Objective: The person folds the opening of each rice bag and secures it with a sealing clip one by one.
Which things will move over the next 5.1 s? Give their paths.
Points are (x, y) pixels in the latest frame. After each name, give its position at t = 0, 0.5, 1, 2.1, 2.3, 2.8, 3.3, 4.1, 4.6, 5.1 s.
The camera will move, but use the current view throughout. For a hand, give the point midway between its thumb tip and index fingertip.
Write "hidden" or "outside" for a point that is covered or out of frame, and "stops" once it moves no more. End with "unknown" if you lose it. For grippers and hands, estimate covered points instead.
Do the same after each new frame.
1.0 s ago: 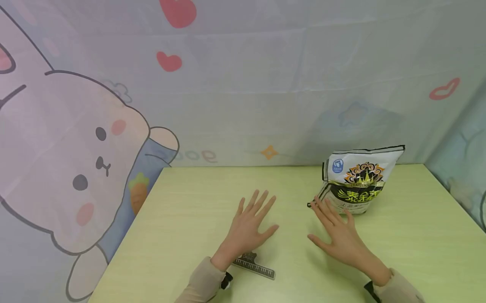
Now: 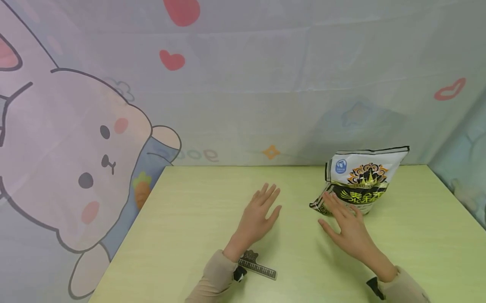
left hand: (276, 195) (281, 192) (289, 192) (294, 189) (293, 186) (299, 183) (304, 180) (310, 176) (313, 175) (318, 170)
right hand: (314, 204) (318, 199) (324, 195) (327, 187) (328, 185) (331, 177) (336, 171) (340, 161) (341, 155) (342, 152)

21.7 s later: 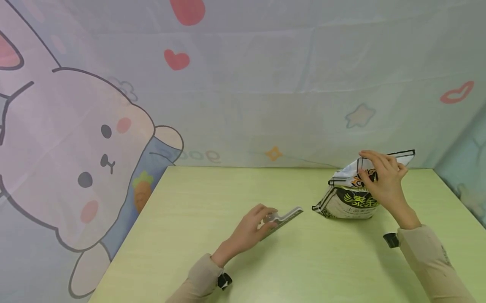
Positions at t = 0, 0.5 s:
long metal sealing clip: (279, 222) (286, 210)
left hand: (273, 215) (278, 203)

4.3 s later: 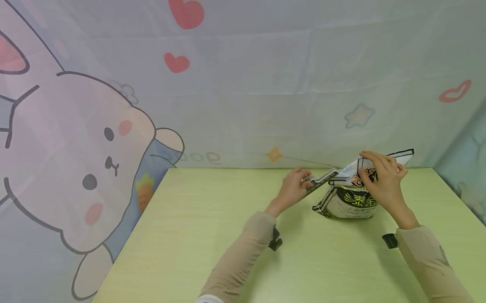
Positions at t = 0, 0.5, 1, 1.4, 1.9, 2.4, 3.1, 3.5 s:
long metal sealing clip: (319, 182) (321, 180) (324, 179) (327, 179) (331, 173) (335, 170) (343, 166) (345, 169)
left hand: (306, 179) (308, 175) (311, 176) (313, 175) (317, 168) (320, 165) (326, 161) (328, 163)

